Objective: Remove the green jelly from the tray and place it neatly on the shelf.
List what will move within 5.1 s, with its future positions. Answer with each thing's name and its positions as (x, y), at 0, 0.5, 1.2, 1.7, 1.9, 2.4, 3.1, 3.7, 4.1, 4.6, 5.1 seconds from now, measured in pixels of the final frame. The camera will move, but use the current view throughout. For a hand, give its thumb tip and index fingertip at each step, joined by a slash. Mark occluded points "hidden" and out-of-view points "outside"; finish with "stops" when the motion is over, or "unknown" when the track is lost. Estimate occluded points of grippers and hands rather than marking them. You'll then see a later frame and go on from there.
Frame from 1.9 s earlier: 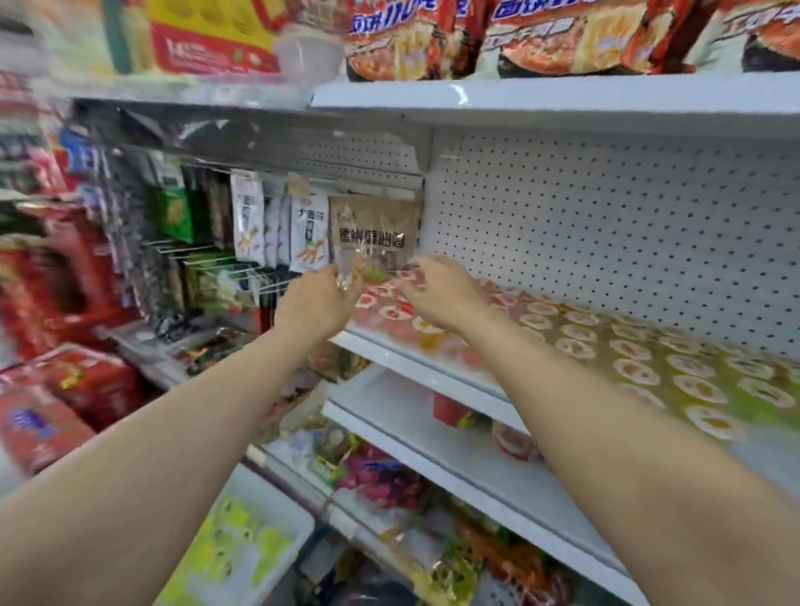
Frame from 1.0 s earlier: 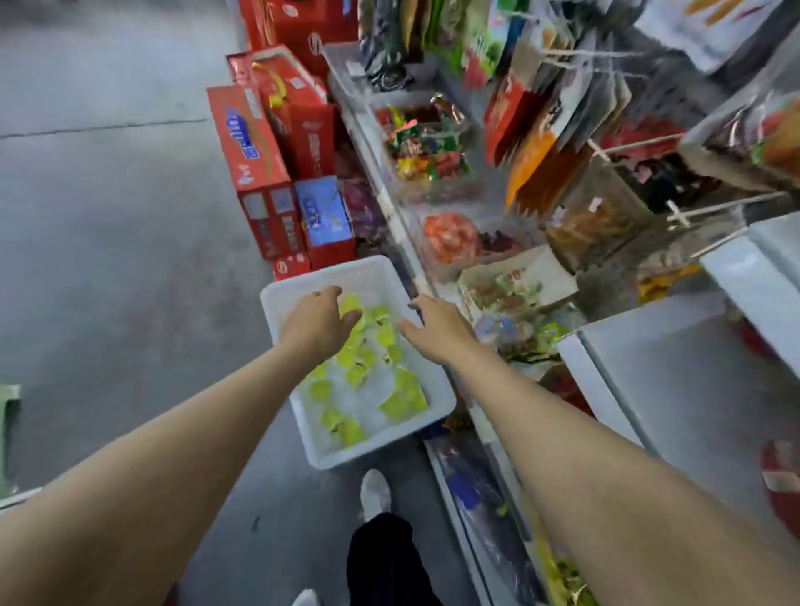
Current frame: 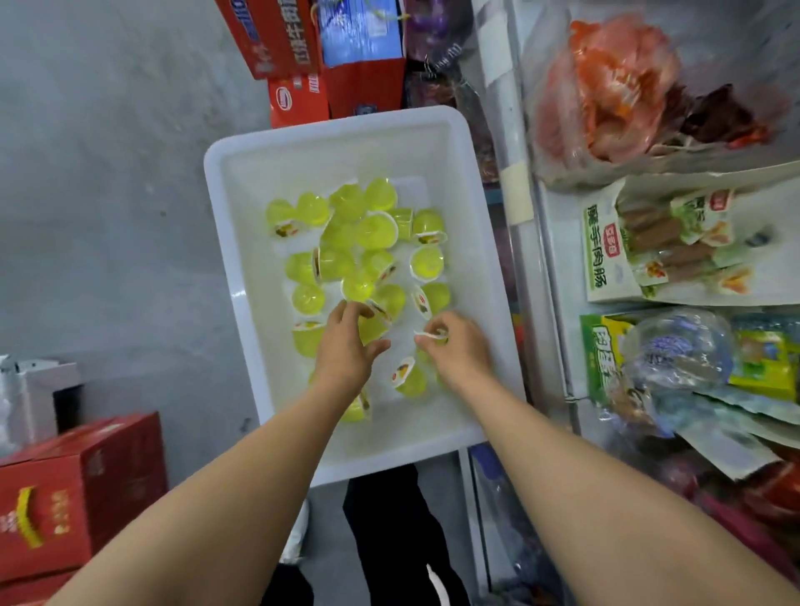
green jelly cup: (371, 325) (350, 354) hidden hidden hidden hidden hidden hidden hidden hidden hidden
left hand: (387, 346)/(370, 321) (377, 360)/(361, 328) unknown

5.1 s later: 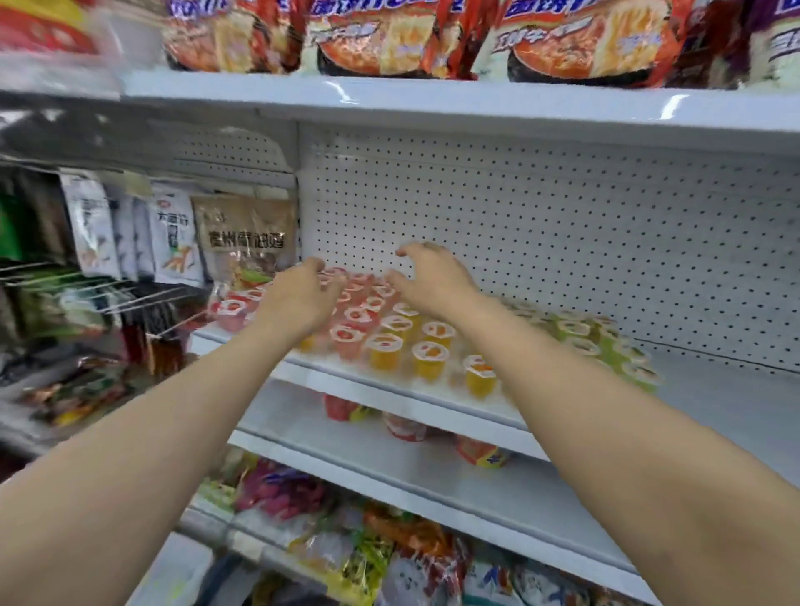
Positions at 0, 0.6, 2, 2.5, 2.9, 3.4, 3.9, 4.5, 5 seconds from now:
green jelly cup: outside outside outside (140, 590) (100, 528) (144, 372) (447, 306) (599, 405) (616, 404)
green jelly cup: outside outside outside outside (43, 596) (89, 438) (373, 366) (541, 375) (611, 382)
left hand: (343, 274)/(322, 263) (73, 386)/(52, 388) outside outside (73, 569)/(59, 576) (149, 419)/(143, 411) (398, 353)/(384, 346) (560, 374)/(527, 361) (621, 369)/(592, 369)
right hand: (389, 268)/(400, 248) (110, 375)/(132, 358) outside (119, 593)/(132, 577) (90, 525)/(108, 511) (168, 349)/(184, 350) (445, 286)/(459, 280) (581, 398)/(598, 381) (646, 355)/(633, 343)

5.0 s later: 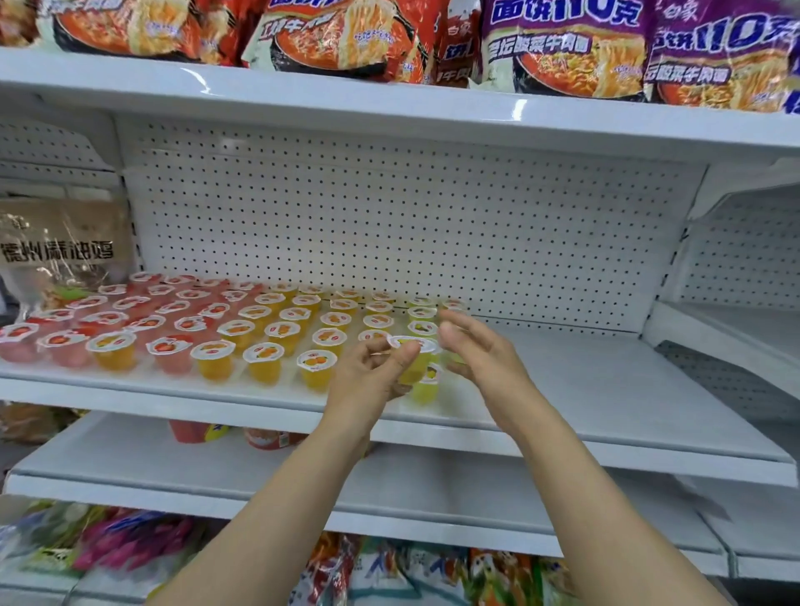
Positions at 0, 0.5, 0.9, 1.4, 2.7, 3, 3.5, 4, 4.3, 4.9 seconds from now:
green jelly cup: (410, 357) (473, 350) (482, 375) (477, 381) hidden hidden hidden hidden hidden hidden
left hand: (415, 344)/(402, 347) (467, 341)/(447, 342) (454, 381)/(439, 372) (447, 383)/(438, 370) outside outside outside outside outside outside
right hand: (438, 328)/(436, 319) (477, 344)/(478, 335) (474, 372)/(483, 361) (468, 377)/(484, 361) outside outside outside outside outside outside

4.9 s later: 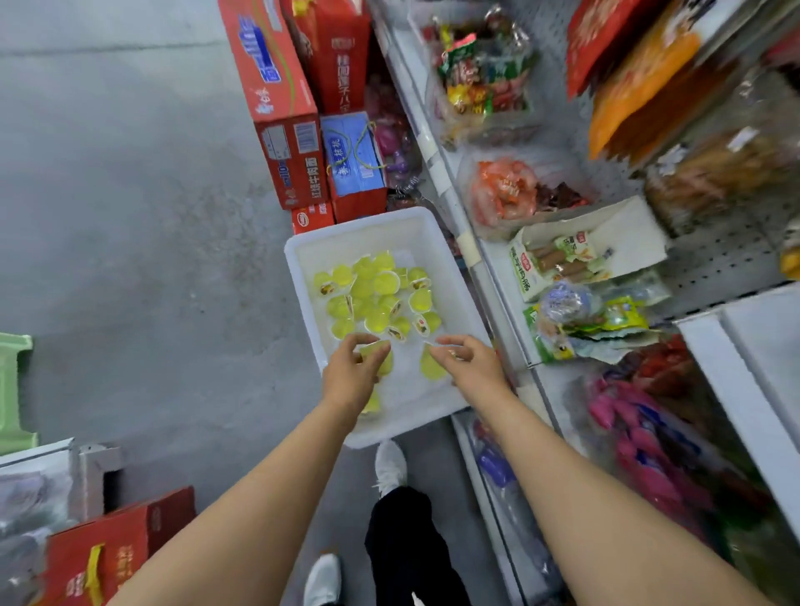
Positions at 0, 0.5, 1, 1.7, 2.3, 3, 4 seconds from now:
green jelly cup: (434, 362) outside hidden hidden hidden hidden hidden
green jelly cup: (378, 359) (637, 404) hidden hidden hidden hidden hidden
left hand: (389, 344)/(380, 344) (706, 355)/(648, 349) unknown
right hand: (429, 347)/(435, 341) outside unknown

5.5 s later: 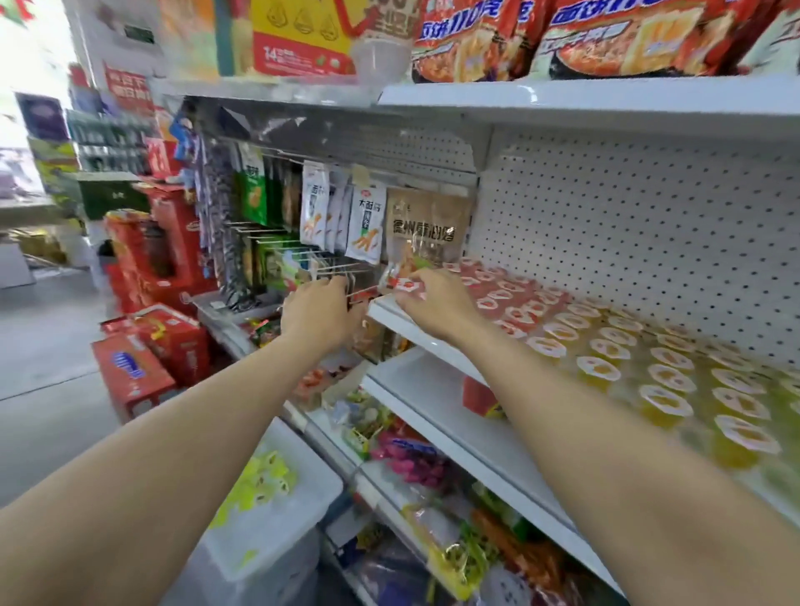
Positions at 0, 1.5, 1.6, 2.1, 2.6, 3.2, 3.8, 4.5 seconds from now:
green jelly cup: hidden (279, 477) (279, 478) (282, 483) (274, 452) (406, 321) outside outside
green jelly cup: hidden (243, 487) (243, 489) (240, 505) (229, 480) (358, 369) outside outside
left hand: (365, 302)/(344, 287) (253, 484)/(238, 485) (254, 484)/(239, 484) (252, 498)/(235, 509) (245, 474)/(233, 474) (373, 363)/(353, 356) outside outside
right hand: (397, 294)/(410, 286) (272, 485)/(276, 476) (275, 488)/(278, 476) (275, 493)/(282, 479) (260, 457)/(273, 445) (395, 317)/(411, 302) outside outside

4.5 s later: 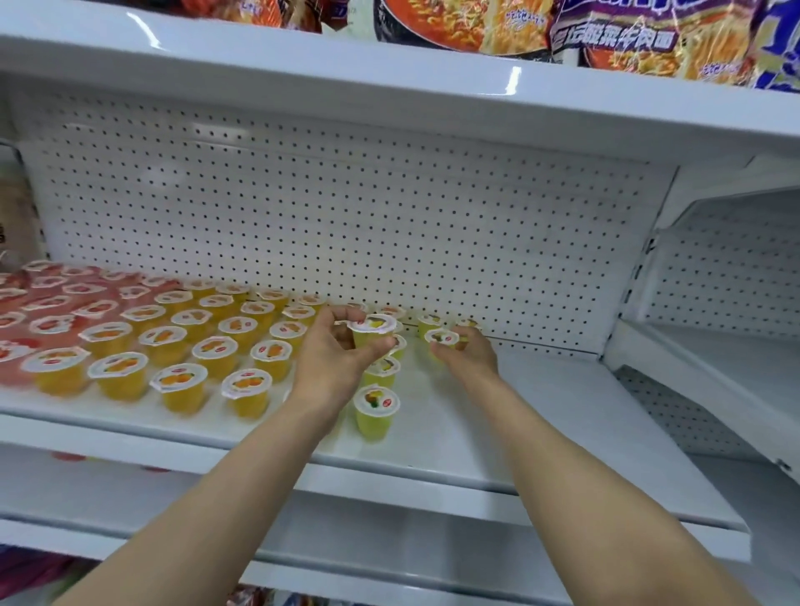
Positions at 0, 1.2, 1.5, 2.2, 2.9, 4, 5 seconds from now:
green jelly cup: (372, 334) (455, 323) (471, 321) (479, 342) (467, 349) hidden hidden
left hand: (394, 341)/(366, 318) (469, 317)/(431, 293) (476, 319)/(452, 298) (456, 357)/(446, 336) (367, 300)/(362, 263) outside outside
right hand: (433, 342)/(450, 329) (466, 308)/(452, 312) (475, 310)/(474, 308) (470, 344)/(480, 332) (418, 292)/(437, 272) outside outside

